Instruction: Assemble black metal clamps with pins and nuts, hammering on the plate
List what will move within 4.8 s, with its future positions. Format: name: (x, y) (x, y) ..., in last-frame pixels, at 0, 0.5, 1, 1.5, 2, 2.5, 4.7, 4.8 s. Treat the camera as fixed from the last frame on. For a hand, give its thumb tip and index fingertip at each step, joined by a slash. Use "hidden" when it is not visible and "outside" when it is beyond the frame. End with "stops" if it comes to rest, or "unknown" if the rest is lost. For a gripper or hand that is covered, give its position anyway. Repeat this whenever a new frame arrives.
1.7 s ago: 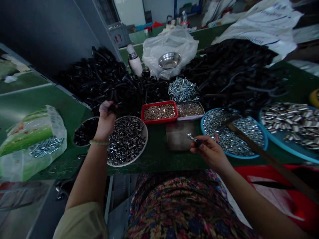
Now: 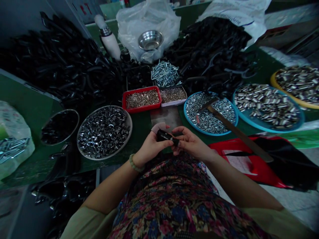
black clamp body: (164, 136) (158, 121) (165, 124) (164, 126) (164, 125) (165, 125) (162, 121) (162, 121)
left hand: (175, 143)/(169, 128) (162, 125)/(158, 107) (166, 132)/(170, 123) (166, 132)/(165, 119) (165, 132)/(163, 119) (166, 132)/(164, 119) (158, 110)/(159, 109) (159, 111)/(158, 110)
right hand: (177, 142)/(174, 133) (160, 125)/(160, 117) (147, 97)/(147, 95) (151, 92)/(153, 91) (168, 118)/(168, 119) (190, 114)/(191, 106) (269, 101)/(271, 96) (266, 101)/(268, 97)

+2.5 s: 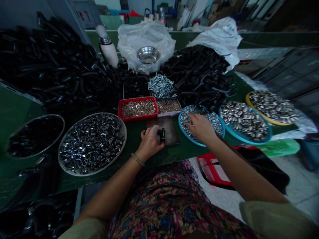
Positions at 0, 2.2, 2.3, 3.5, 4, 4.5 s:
shiny metal cap: hidden hidden hidden (247, 122) (173, 129) (168, 126)
left hand: (162, 142)/(161, 129) (157, 120)/(157, 120) (157, 121)/(156, 120) (172, 131)/(160, 119) (175, 134)/(165, 112) (173, 132)/(173, 127)
right hand: (185, 125)/(185, 118) (247, 117)/(248, 113) (245, 117)/(246, 113) (255, 114)/(256, 120) (178, 129)/(175, 127) (171, 115)/(168, 114)

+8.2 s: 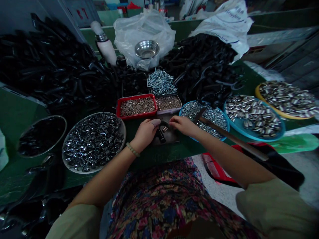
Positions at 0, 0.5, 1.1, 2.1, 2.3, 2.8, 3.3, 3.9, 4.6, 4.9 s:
wooden-handled hammer: (223, 133) (223, 133) (223, 133) (201, 122) (181, 124) (172, 127) hidden hidden (220, 131) (220, 131)
black clamp body: (160, 135) (161, 137) (161, 136) (161, 137) (161, 136) (160, 136) (159, 128) (154, 132) (154, 132) (152, 134)
curved black clamp handle: (164, 125) (164, 126) (164, 125) (163, 125) (161, 124) (157, 127) (165, 137) stops
left hand: (157, 127)/(161, 123) (158, 130)/(160, 129) (156, 138)/(161, 129) (156, 138)/(160, 129) (156, 138)/(160, 129) (156, 138)/(156, 123) (159, 130)/(160, 131) (168, 98)/(168, 101) (153, 112)/(154, 111) (151, 124)/(150, 122)
right hand: (170, 124)/(170, 125) (169, 127)/(170, 127) (169, 124)/(170, 124) (200, 126)/(197, 118) (183, 130)/(177, 121) (176, 131)/(171, 123) (183, 110)/(182, 107) (174, 102)/(171, 101) (162, 119)/(161, 120) (162, 121)/(162, 121)

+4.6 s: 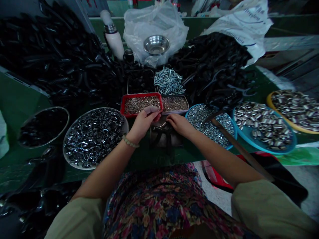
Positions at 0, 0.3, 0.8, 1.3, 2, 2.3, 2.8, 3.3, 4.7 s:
wooden-handled hammer: (230, 138) (230, 138) (230, 138) (224, 131) (175, 124) (174, 123) (172, 133) (200, 126) (199, 134)
black clamp body: (158, 135) (156, 135) (162, 130) (164, 128) (162, 127) (163, 128) (158, 132) (158, 132) (166, 127)
left hand: (160, 113)/(161, 112) (157, 125)/(155, 122) (163, 129)/(163, 129) (163, 132)/(164, 131) (162, 137)/(164, 132) (162, 137)/(164, 132) (162, 105)/(163, 104) (173, 98)/(174, 98) (165, 133)/(168, 130)
right hand: (167, 120)/(166, 121) (167, 122)/(166, 122) (173, 122)/(169, 115) (217, 131)/(218, 125) (182, 129)/(176, 120) (181, 128)/(175, 120) (179, 139)/(173, 130) (198, 131)/(195, 125) (193, 136)/(190, 129)

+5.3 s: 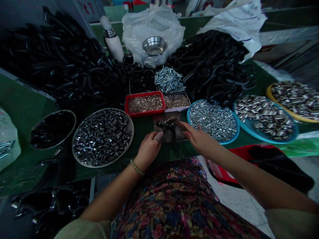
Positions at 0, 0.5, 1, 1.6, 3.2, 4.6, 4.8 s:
wooden-handled hammer: (181, 126) (204, 129) (232, 133) stops
black clamp body: (163, 127) (161, 127) (163, 127) (174, 133) (45, 167) hidden hidden
curved black clamp handle: (173, 135) (171, 132) (173, 129) (188, 139) (53, 176) hidden hidden
shiny metal cap: hidden (167, 120) (168, 120) (174, 118) hidden hidden hidden
silver bolt: hidden hidden hidden hidden (170, 81) (173, 123) (174, 130)
left hand: (159, 141)/(163, 134) (70, 114)/(73, 111) (70, 116)/(70, 120) (161, 129)/(161, 124) (43, 171)/(42, 167) (169, 119)/(168, 116) (172, 131)/(168, 121)

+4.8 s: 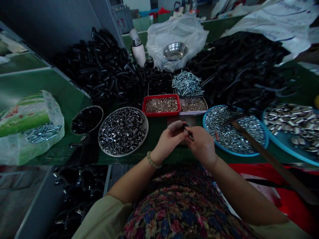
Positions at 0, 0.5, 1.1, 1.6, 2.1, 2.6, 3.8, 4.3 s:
silver bolt: (187, 132) (180, 142) (177, 134) (176, 141) (236, 145) (215, 135) (200, 137) (200, 133)
short black lever: (185, 128) (181, 143) (183, 138) (182, 149) (243, 148) (221, 144) (209, 143) (207, 139)
small silver nut: hidden hidden hidden hidden hidden (211, 129) (196, 134) (198, 131)
left hand: (186, 132)/(182, 123) (181, 145)/(181, 138) (143, 124)/(147, 123) (171, 133)/(168, 127) (218, 125)/(222, 125) (210, 129)/(206, 127) (186, 136)/(200, 137) (170, 119)/(177, 114)
right hand: (185, 134)/(182, 130) (184, 133)/(184, 139) (181, 139)/(179, 136) (185, 152)/(177, 147) (243, 150)/(241, 143) (219, 146)/(216, 141) (210, 145)/(204, 139) (209, 141)/(206, 136)

